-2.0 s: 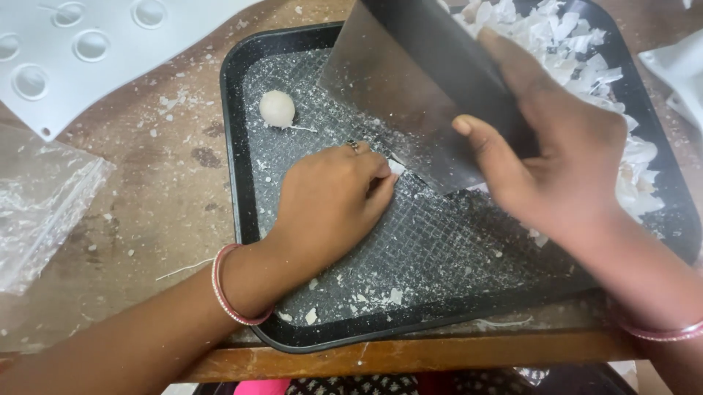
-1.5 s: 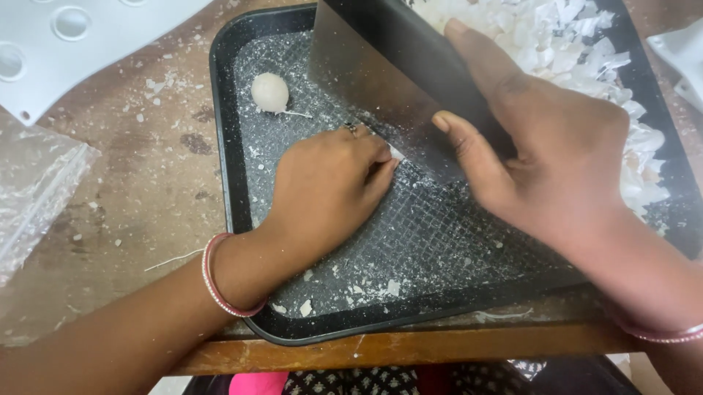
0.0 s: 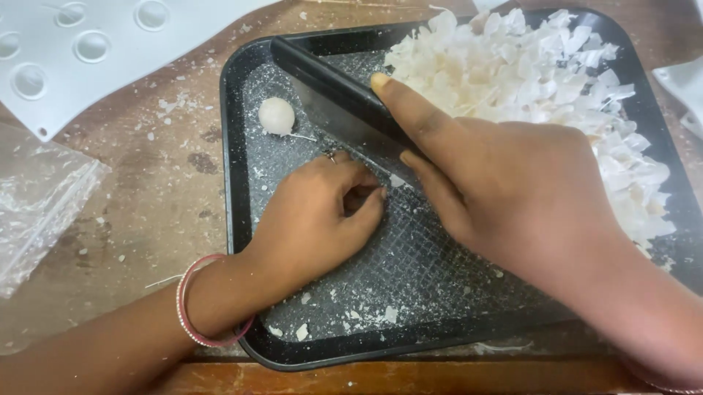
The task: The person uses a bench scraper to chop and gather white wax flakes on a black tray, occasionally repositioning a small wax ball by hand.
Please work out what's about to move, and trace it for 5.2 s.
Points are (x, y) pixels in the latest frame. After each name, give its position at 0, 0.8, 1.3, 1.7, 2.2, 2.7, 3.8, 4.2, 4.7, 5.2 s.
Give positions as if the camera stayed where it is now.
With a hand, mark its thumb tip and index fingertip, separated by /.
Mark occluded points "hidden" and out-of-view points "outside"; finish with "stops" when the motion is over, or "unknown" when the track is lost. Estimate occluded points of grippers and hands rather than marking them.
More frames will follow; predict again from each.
metal bench scraper with black handle: (351, 112) (363, 106) (423, 118) (464, 95) (432, 116) (424, 129) (390, 105) (418, 106) (404, 123) (393, 127)
small off-white wax chip: (383, 192) (376, 225) (373, 191) (369, 183) (388, 189) (389, 191) (385, 189) stops
left hand: (379, 198)/(370, 191) (376, 221)/(380, 193) (363, 207)/(362, 197) (368, 189)/(362, 176) (373, 205)/(370, 191) (379, 204)/(365, 200) stops
right hand: (412, 160)/(392, 80) (410, 149)/(398, 72) (457, 153)/(472, 69) (483, 129)/(509, 35) (473, 159)/(499, 64) (460, 180)/(476, 93) (422, 140)/(430, 59) (451, 134)/(486, 50) (441, 173)/(477, 96) (434, 182)/(445, 102)

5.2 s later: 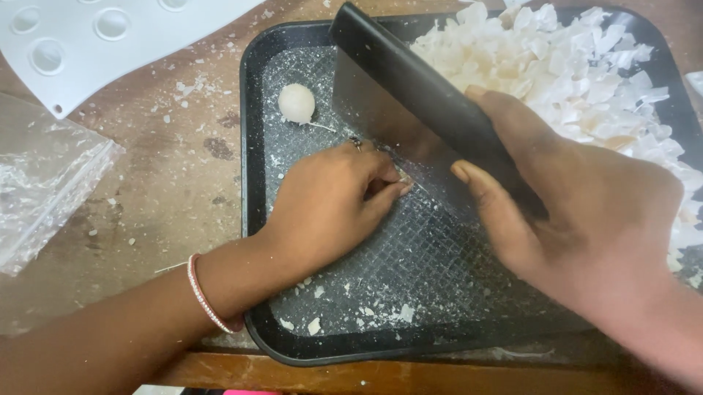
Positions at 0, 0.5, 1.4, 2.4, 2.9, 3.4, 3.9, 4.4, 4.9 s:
metal bench scraper with black handle: (423, 115) (398, 100) (435, 107) (448, 91) (451, 98) (452, 107) (446, 113) (435, 135) (448, 142)
small off-white wax chip: (404, 178) (402, 177) (403, 181) (410, 180) (416, 187) (415, 187) (414, 184) stops
right hand: (463, 173)/(480, 89) (441, 129)/(439, 48) (466, 138)/(496, 65) (486, 152)/(528, 90) (476, 146)/(526, 85) (482, 157)/(526, 95) (474, 167)/(518, 102) (470, 179)/(485, 110) (473, 186)/(487, 123)

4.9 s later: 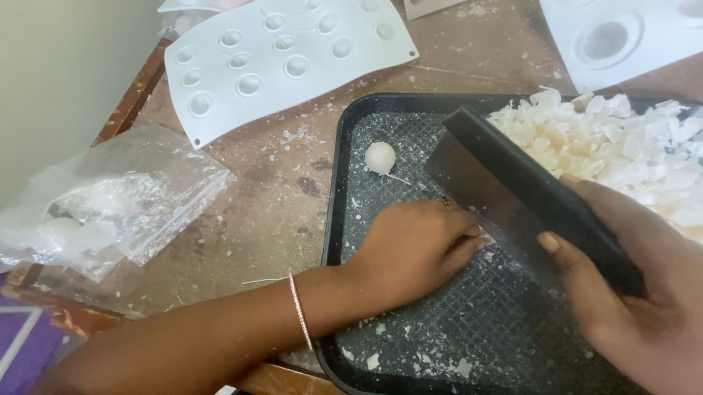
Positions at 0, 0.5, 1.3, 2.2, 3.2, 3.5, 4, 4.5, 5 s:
metal bench scraper with black handle: (527, 203) (544, 183) (536, 185) (541, 173) (580, 185) (623, 152) (583, 178) (564, 184) (548, 209)
small off-white wax chip: (484, 236) (485, 234) (485, 238) (481, 233) (492, 257) stops
left hand: (483, 246)/(462, 243) (479, 245)/(466, 239) (479, 246)/(468, 240) (473, 245)/(468, 239) (485, 266)/(469, 262) (483, 268)/(466, 266) (486, 270)/(468, 270) stops
right hand: (551, 248)/(569, 191) (569, 229)/(600, 180) (560, 225)/(572, 168) (579, 201)/(605, 150) (608, 209)/(635, 167) (653, 190)/(684, 208) (616, 219)/(639, 176) (598, 226)/(617, 175) (593, 232)/(601, 184)

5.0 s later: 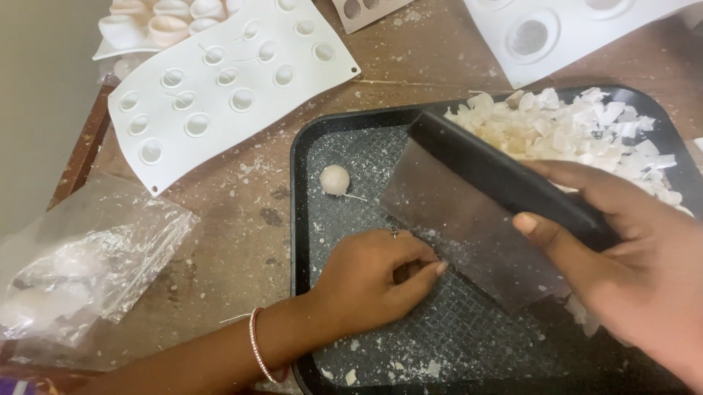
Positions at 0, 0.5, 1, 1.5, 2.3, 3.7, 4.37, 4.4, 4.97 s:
metal bench scraper with black handle: (489, 208) (482, 225) (495, 195) (473, 216) (466, 205) outside outside outside (702, 117)
small off-white wax chip: (444, 262) (444, 261) (446, 263) (443, 264) (445, 260) (461, 258) stops
left hand: (439, 275)/(428, 274) (439, 277)/(430, 272) (440, 279)/(428, 278) (438, 279)/(427, 277) (441, 277)/(430, 272) (452, 270)/(452, 258) (445, 249)/(445, 225) (445, 245)/(445, 221) unknown
right hand: (530, 226)/(532, 179) (520, 250)/(525, 193) (540, 217)/(548, 167) (510, 246)/(517, 197) (502, 241)/(524, 209) outside outside outside outside

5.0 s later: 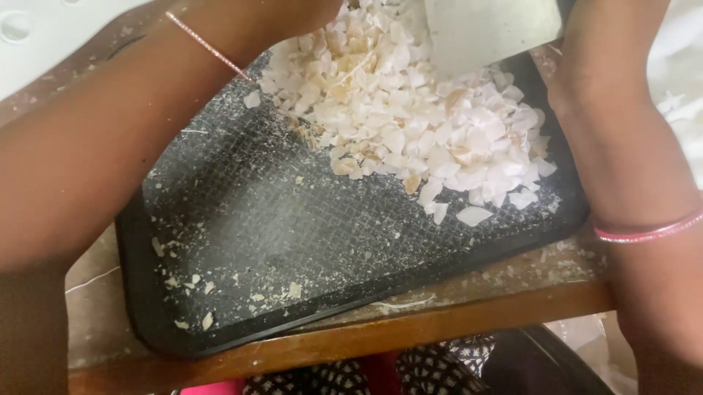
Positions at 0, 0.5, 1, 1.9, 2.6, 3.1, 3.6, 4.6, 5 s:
metal bench scraper with black handle: (494, 24) outside outside (376, 149) (364, 154) (303, 114) (347, 122) (303, 125) (309, 119)
cream wax flake: hidden (340, 1) (307, 151) (290, 203) (289, 198) (279, 190) (277, 194) (288, 194) (284, 191)
right hand: outside outside outside (416, 172)/(428, 139) (399, 193)/(396, 138) (337, 142)/(332, 88) (375, 141)/(391, 93) (330, 156)/(329, 98) (342, 146)/(341, 81)

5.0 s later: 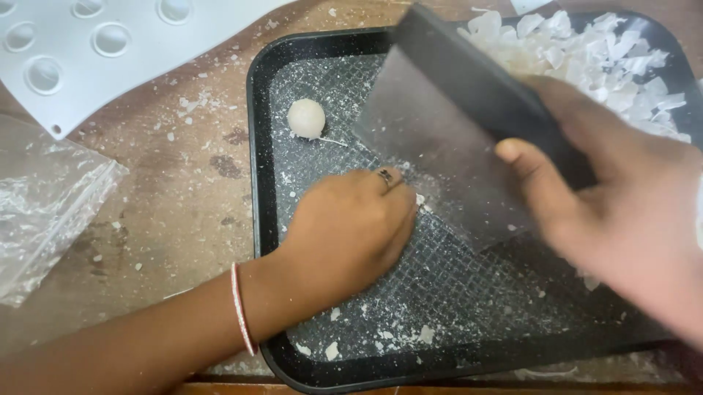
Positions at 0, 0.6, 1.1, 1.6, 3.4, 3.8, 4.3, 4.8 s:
metal bench scraper with black handle: (467, 129) (488, 164) (693, 19) outside hidden (460, 151) (477, 156) (473, 161)
left hand: (405, 220)/(392, 219) (412, 219)/(376, 244) (418, 218)/(375, 244) (420, 210)/(382, 233) (378, 234)/(376, 210) (383, 227)/(362, 220) (383, 223)/(373, 221) (381, 220)/(371, 219)
right hand: (505, 165)/(514, 94) (547, 184)/(547, 128) outside outside unknown

